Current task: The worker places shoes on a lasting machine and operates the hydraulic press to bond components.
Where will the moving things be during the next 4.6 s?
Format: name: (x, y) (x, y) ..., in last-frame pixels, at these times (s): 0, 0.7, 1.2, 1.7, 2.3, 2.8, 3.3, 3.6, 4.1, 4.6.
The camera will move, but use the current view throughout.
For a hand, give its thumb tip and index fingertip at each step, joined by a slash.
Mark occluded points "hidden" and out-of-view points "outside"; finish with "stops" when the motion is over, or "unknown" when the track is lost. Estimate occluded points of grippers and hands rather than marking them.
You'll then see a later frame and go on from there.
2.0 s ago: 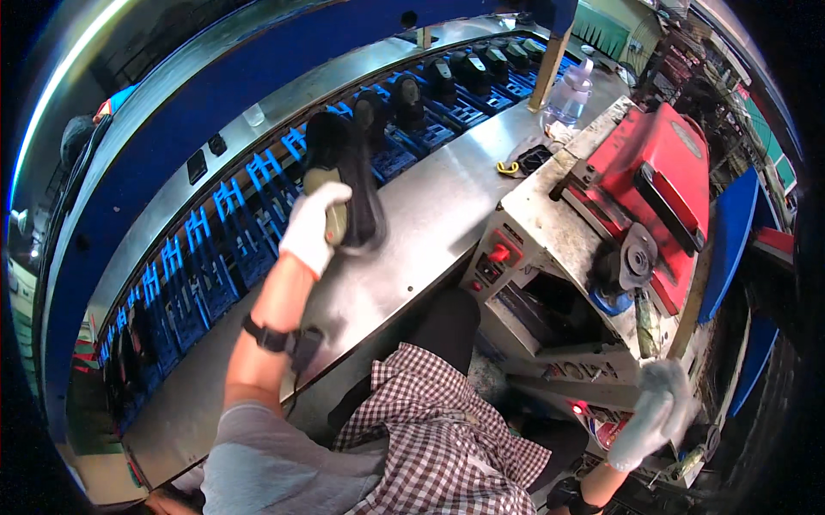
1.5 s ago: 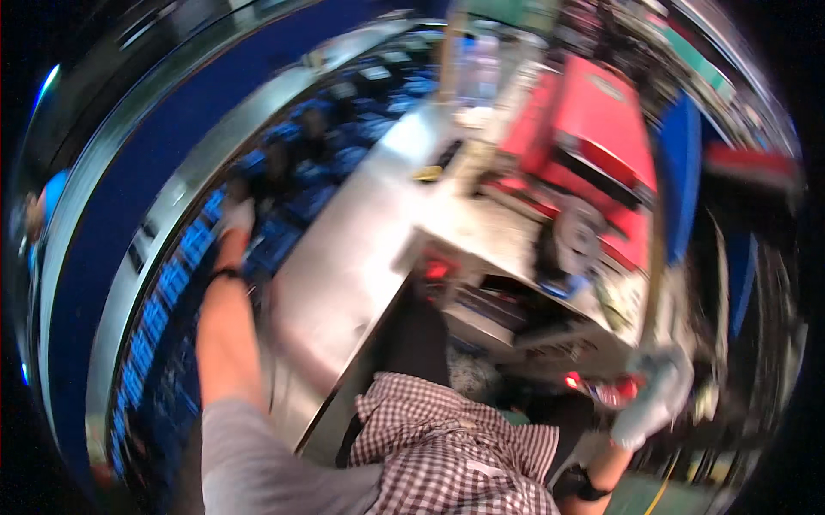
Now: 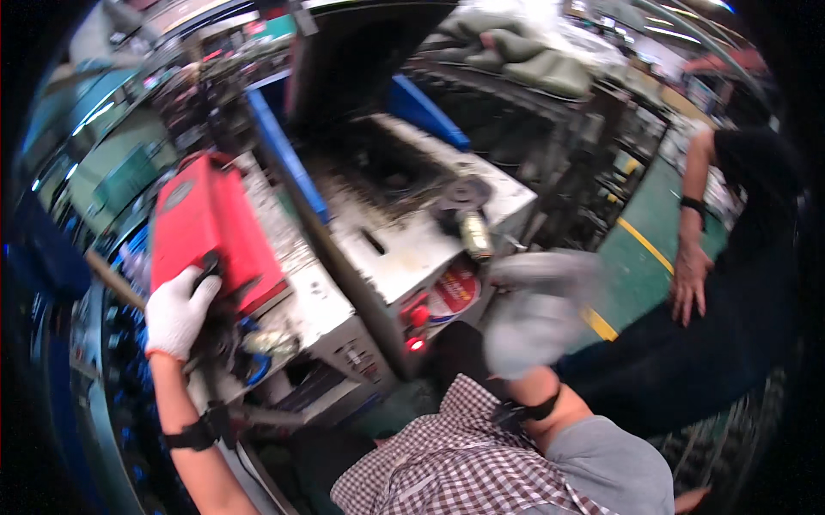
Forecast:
left hand: (216, 281)/(203, 283) (219, 278)/(200, 285) (219, 277)/(201, 283) (220, 276)/(202, 283) (218, 275)/(200, 285) (215, 276)/(198, 284) (213, 275)/(198, 279) (211, 273)/(196, 277) (205, 290)/(193, 266) (169, 490)/(151, 505)
right hand: (486, 301)/(485, 285) (307, 361)/(288, 334) (245, 350)/(242, 331) (243, 347)/(240, 327) (244, 346)/(244, 329) (242, 347)/(245, 331) (245, 342)/(243, 324) (242, 343)/(243, 324) (243, 344)/(245, 329) (256, 332)/(242, 302)

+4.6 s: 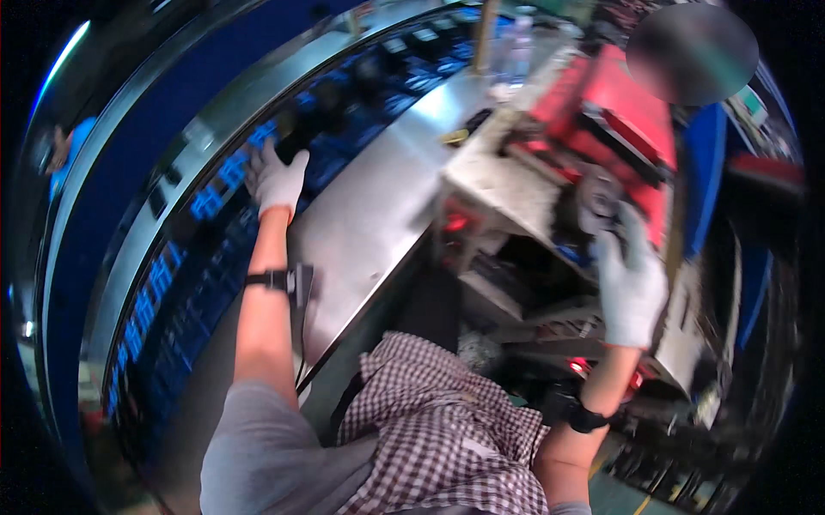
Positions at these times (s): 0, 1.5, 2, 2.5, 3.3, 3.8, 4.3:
black shoe on a green last: hidden hidden (753, 351) (726, 278) (748, 291) hidden hidden
red press lid with black handle: (767, 193) (767, 193) (767, 193) (763, 195) (781, 243) (734, 252) (738, 246)
left hand: (304, 153)/(266, 137) (596, 310)/(614, 232) (752, 296)/(769, 194) unknown
right hand: (603, 234)/(622, 207) (559, 277)/(625, 206) (747, 374)/(749, 325) (729, 265)/(742, 256) (725, 346)/(738, 322) (678, 402)/(695, 391) (738, 343)/(751, 331)

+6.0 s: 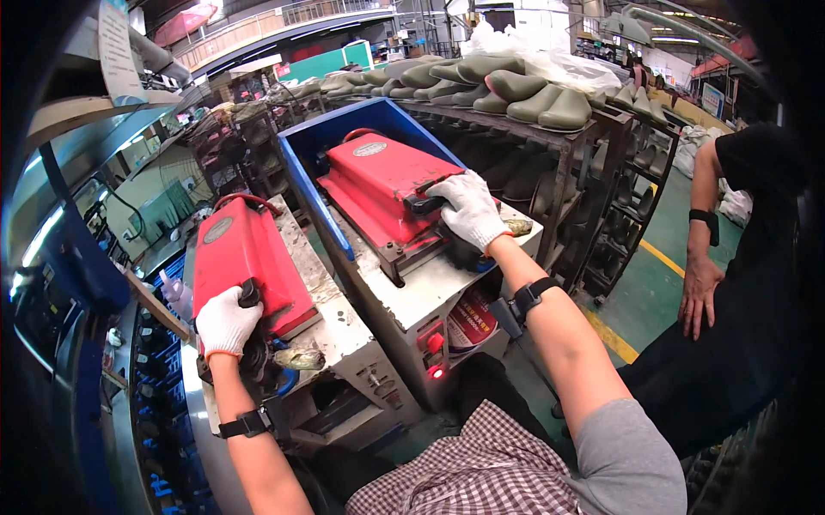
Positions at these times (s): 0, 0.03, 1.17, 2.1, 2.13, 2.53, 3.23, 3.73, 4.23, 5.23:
red press lid with black handle: (245, 261) (245, 261) (245, 261) (245, 261) (245, 261) (245, 261) (245, 261) (245, 261) (245, 261) (237, 279)
cam lock lever with taped handle: (299, 359) (299, 359) (299, 359) (299, 359) (299, 359) (299, 359) hidden hidden hidden (247, 398)
left hand: (258, 304)/(245, 302) (258, 304)/(245, 302) (257, 303)/(245, 302) (257, 300)/(244, 293) (256, 301)/(243, 294) (249, 300)/(240, 294) (249, 301)/(239, 297) (256, 296)/(242, 297) (253, 292)/(239, 296) (245, 279)/(234, 284)
right hand: (446, 205)/(431, 195) (447, 205)/(432, 195) (277, 174)/(278, 141) (395, 365)/(392, 330) (410, 353)/(412, 315) (381, 404)/(367, 384) (281, 365)/(287, 351) (282, 364)/(290, 352) (280, 365)/(289, 352) (236, 412)/(266, 446)

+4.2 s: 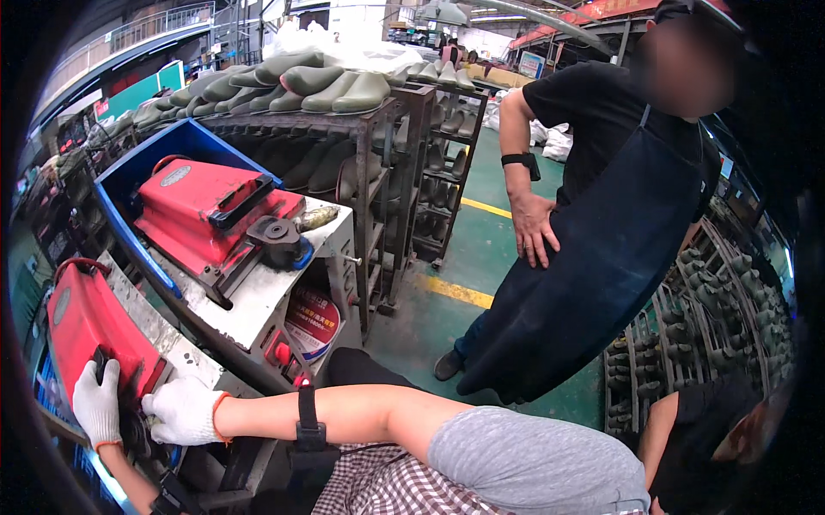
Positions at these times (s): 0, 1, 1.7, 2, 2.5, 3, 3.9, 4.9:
black shoe on a green last: hidden hidden (114, 373) (86, 382) hidden hidden hidden hidden
red press lid with black handle: (98, 328) (92, 353) hidden (29, 279) (29, 279) (29, 279) (29, 279) (38, 313)
left hand: (108, 364)/(100, 373) (95, 350)/(89, 361) unknown
right hand: (162, 433)/(163, 416) (155, 498)/outside (114, 410)/(92, 375) (72, 373)/(68, 368) (129, 472)/(94, 439) (148, 335)/(136, 326) (144, 414)/(127, 411) (86, 382)/(86, 341)

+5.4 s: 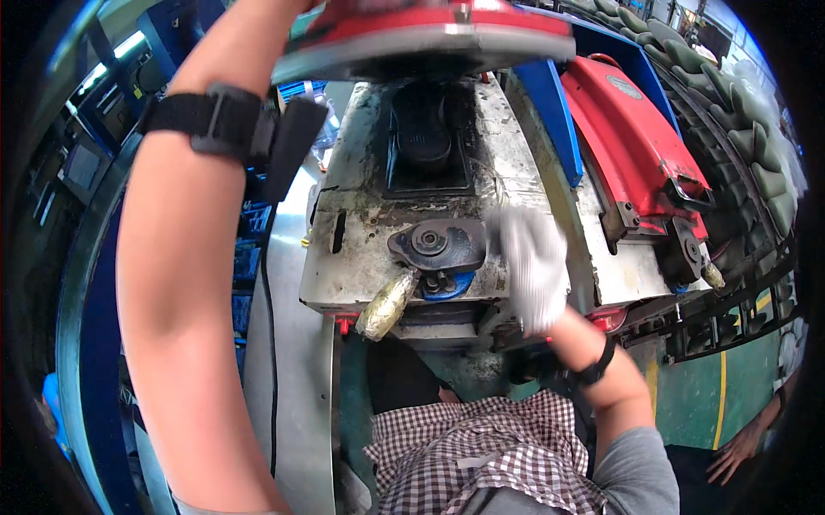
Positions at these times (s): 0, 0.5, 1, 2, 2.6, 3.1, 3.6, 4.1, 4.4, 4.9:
black shoe on a green last: hidden hidden hidden hidden hidden hidden hidden hidden (656, 196) (640, 162)
red press lid with black handle: (419, 36) (438, 125) (454, 125) (525, 137) stops
red press lid with black handle: (632, 135) (632, 135) (632, 135) (632, 135) (632, 135) (632, 135) (632, 135) (627, 130) (666, 113) (628, 67)
cam lock lever with taped handle: (387, 305) (388, 302) (500, 277) stops
cam lock lever with taped handle: (712, 273) (712, 273) (712, 273) (705, 264) hidden hidden hidden (682, 295) (688, 300) (688, 300)
left hand: outside (470, 180)/(443, 182) (462, 174)/(437, 168) outside (459, 147)/(448, 142) (435, 149)/(406, 150) (454, 151)/(456, 109) (662, 231)/(672, 190) (686, 172)/(697, 134) (721, 76)/(701, 19)
right hand: (494, 222)/(481, 212) (398, 313)/(361, 296) (550, 269)/(501, 265) (695, 242)/(696, 240) (688, 235)/(687, 245) (687, 234)/(686, 243) (694, 231)/(689, 240) (667, 296)/(678, 268) (678, 215)/(682, 192) (652, 128)/(646, 144)

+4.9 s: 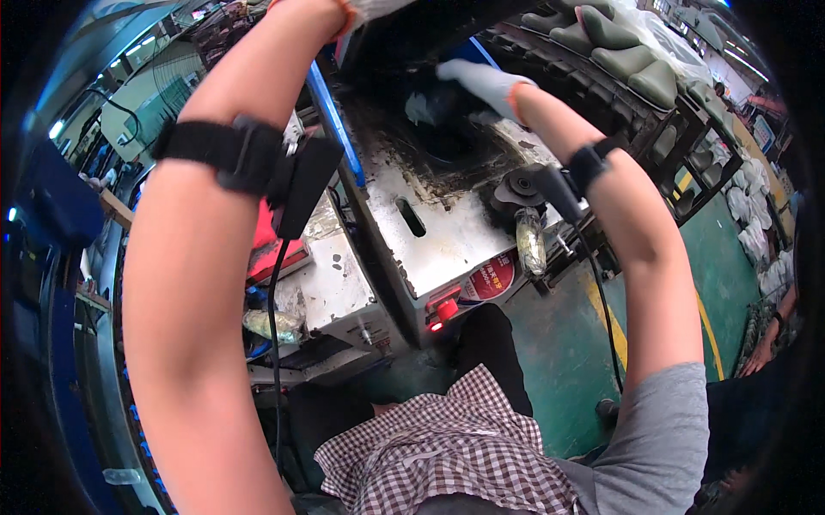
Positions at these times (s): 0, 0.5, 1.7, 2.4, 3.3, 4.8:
black shoe on a green last: (441, 118) (235, 302) (151, 432) hidden hidden hidden
red press lid with black handle: (425, 26) (439, 4) stops
left hand: outside (265, 383)/(262, 361) (163, 424)/(151, 442) (153, 335)/(132, 311) (250, 238)/(229, 235) (209, 310)/(173, 282)
right hand: (436, 78)/(445, 96) (309, 371)/(289, 281) (375, 307)/(359, 284) (257, 330)/(257, 308) (254, 319)/(251, 278) (258, 314)/(249, 274)

